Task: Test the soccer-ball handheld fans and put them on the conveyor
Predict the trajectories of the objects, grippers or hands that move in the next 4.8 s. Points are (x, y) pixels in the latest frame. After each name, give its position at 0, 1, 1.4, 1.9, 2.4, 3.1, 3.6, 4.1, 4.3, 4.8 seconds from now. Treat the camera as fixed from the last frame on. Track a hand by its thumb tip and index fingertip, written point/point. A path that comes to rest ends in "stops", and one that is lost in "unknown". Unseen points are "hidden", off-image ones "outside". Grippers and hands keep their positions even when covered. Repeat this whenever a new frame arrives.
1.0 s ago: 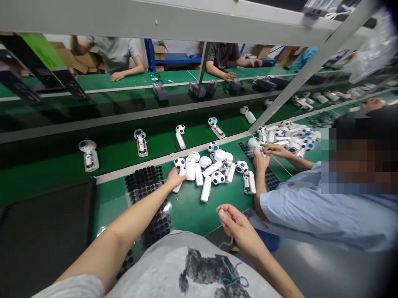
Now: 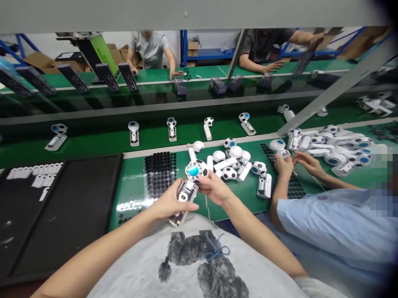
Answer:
white test cable: (207, 205) (173, 195) (170, 202) (170, 203) (172, 205) (173, 182) (171, 178) (168, 174) (167, 172) (169, 192)
soccer-ball handheld fan: (189, 189) (164, 188) (163, 192) (165, 193) (166, 193) (120, 153) (139, 136) stops
soccer-ball handheld fan: (57, 137) (57, 137) (57, 137) (57, 137) (57, 137) (57, 137) (57, 137) (57, 98) (87, 121) (152, 186)
left hand: (196, 204)/(191, 185) (173, 179)/(176, 175) (170, 183)/(173, 177) (173, 185)/(174, 178) (171, 186)/(173, 183) (121, 142)/(122, 147) (120, 129)/(116, 130) (117, 126)/(120, 128) (127, 131)/(134, 133) (170, 177)/(168, 177)
right hand: (198, 176)/(196, 175) (173, 196)/(177, 197) (171, 202)/(174, 204) (171, 202)/(175, 196) (174, 205)/(177, 215) (173, 179)/(174, 190) unknown

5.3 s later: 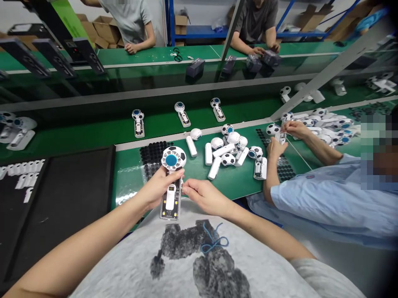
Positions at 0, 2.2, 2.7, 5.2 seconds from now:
white test cable: (183, 185) (149, 151) (137, 167) hidden
soccer-ball handheld fan: (172, 181) (159, 120) stops
soccer-ball handheld fan: (22, 134) hidden (121, 158) hidden
soccer-ball handheld fan: (6, 128) (6, 128) (6, 128) (108, 115)
right hand: (184, 188)/(189, 198) (149, 149)/(151, 159) (138, 167)/(140, 176) unknown

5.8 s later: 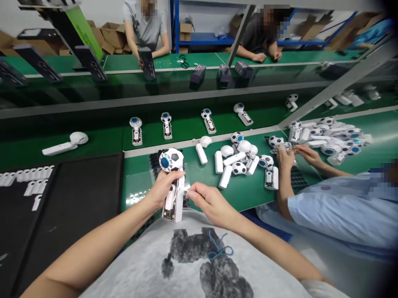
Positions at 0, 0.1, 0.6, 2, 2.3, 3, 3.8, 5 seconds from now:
white test cable: (187, 193) (189, 194) (187, 205) (194, 190) (191, 184) (196, 175) (224, 183) (208, 195)
soccer-ball handheld fan: (173, 183) (179, 192) (178, 204) (106, 151) (115, 120) (202, 121) stops
soccer-ball handheld fan: (67, 144) (67, 144) (67, 144) (67, 144) (67, 144) (104, 133) (215, 203) (197, 185)
left hand: (185, 172)/(179, 176) (190, 178)/(182, 179) (192, 186)/(187, 178) (131, 150)/(127, 147) (135, 126)/(131, 126) (115, 133)/(108, 133) unknown
right hand: (189, 192)/(192, 201) (190, 195)/(192, 204) (188, 206)/(195, 217) (196, 189)/(200, 200) (189, 181)/(194, 194) (197, 172)/(198, 184) (215, 213)/(212, 171) (211, 195)/(212, 199)

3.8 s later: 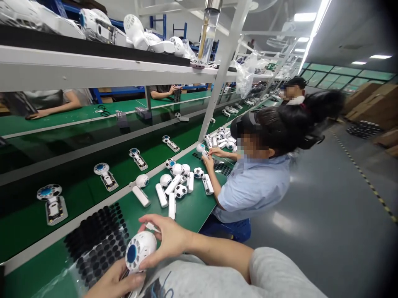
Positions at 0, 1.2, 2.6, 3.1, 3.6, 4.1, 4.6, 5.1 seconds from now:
white test cable: (151, 227) (130, 258) (158, 223) (171, 212) (165, 224) (129, 246) (126, 257) (99, 279)
soccer-ball handheld fan: (138, 263) (97, 269) (65, 193) stops
soccer-ball handheld fan: (140, 190) (140, 190) (140, 190) (150, 201) (139, 246) (116, 238) (121, 246) (105, 261)
right hand: (142, 276)/(139, 220) (134, 255)/(137, 258) (157, 219)/(161, 230) (170, 208)/(169, 217) (146, 204)/(146, 210) (133, 243)/(136, 248) (128, 255)/(133, 261) (101, 275)/(104, 284)

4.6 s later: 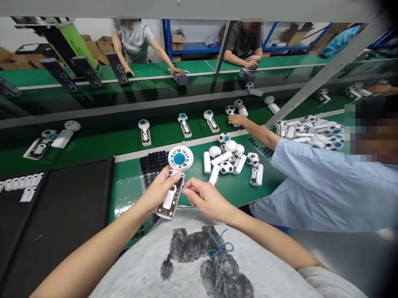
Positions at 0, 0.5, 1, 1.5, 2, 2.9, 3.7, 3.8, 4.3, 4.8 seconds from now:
white test cable: (183, 190) (164, 192) (170, 175) (167, 169) (164, 164) (158, 184) (150, 189) (148, 186) (172, 171) (169, 165)
soccer-ball handheld fan: (174, 181) (160, 185) (107, 158) (140, 130) stops
soccer-ball handheld fan: (65, 134) (65, 134) (65, 134) (65, 134) (90, 126) (150, 174) (143, 182) (143, 179) (120, 137) (124, 137)
soccer-ball handheld fan: (41, 144) (41, 144) (41, 144) (41, 144) (41, 144) (41, 144) (41, 144) (41, 144) (41, 144) (100, 129)
left hand: (181, 172)/(182, 166) (160, 174)/(164, 169) (106, 148)/(111, 151) (108, 129)/(107, 131) (100, 127)/(102, 127) (161, 164)/(163, 167) (152, 169)/(154, 175) (150, 169)/(153, 174) (124, 129)/(123, 134) (110, 130)/(102, 131)
right hand: (185, 190)/(187, 196) (166, 191)/(167, 197) (166, 177)/(168, 181) unknown

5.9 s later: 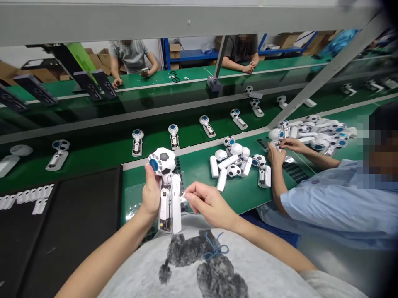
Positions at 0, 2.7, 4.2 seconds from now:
white test cable: (183, 197) (175, 177) (191, 211)
soccer-ball handheld fan: (167, 188) (150, 137) (150, 137)
soccer-ball handheld fan: (58, 155) (123, 152) (181, 203)
left hand: (150, 163)/(173, 165) (133, 141)/(135, 140) (197, 193)/(192, 191)
right hand: (187, 195)/(186, 201) (175, 176)/(176, 182) (192, 210)/(195, 220)

